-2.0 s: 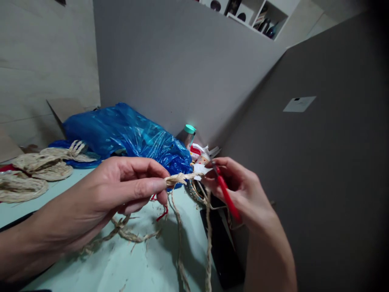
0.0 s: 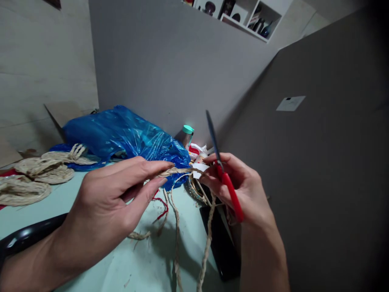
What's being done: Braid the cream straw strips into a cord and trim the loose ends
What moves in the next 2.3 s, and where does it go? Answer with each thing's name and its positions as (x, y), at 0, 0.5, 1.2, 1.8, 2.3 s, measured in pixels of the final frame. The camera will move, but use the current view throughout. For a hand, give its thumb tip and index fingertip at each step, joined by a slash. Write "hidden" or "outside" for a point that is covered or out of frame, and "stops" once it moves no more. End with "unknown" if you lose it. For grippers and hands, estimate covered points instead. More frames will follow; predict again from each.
red-handled scissors: (222, 170) (192, 173) (189, 182) (202, 182) (214, 170)
braided cream straw cord: (179, 171) (177, 181) (164, 160) (170, 163) (180, 181)
left hand: (167, 179)/(177, 167) (171, 183)/(176, 185) (163, 166)/(163, 177) (163, 172)/(168, 169) (174, 183)/(172, 198)
right hand: (199, 178)/(208, 162) (184, 179)/(187, 168) (193, 193)/(187, 169) (200, 178)/(195, 173) (188, 183)/(199, 166)

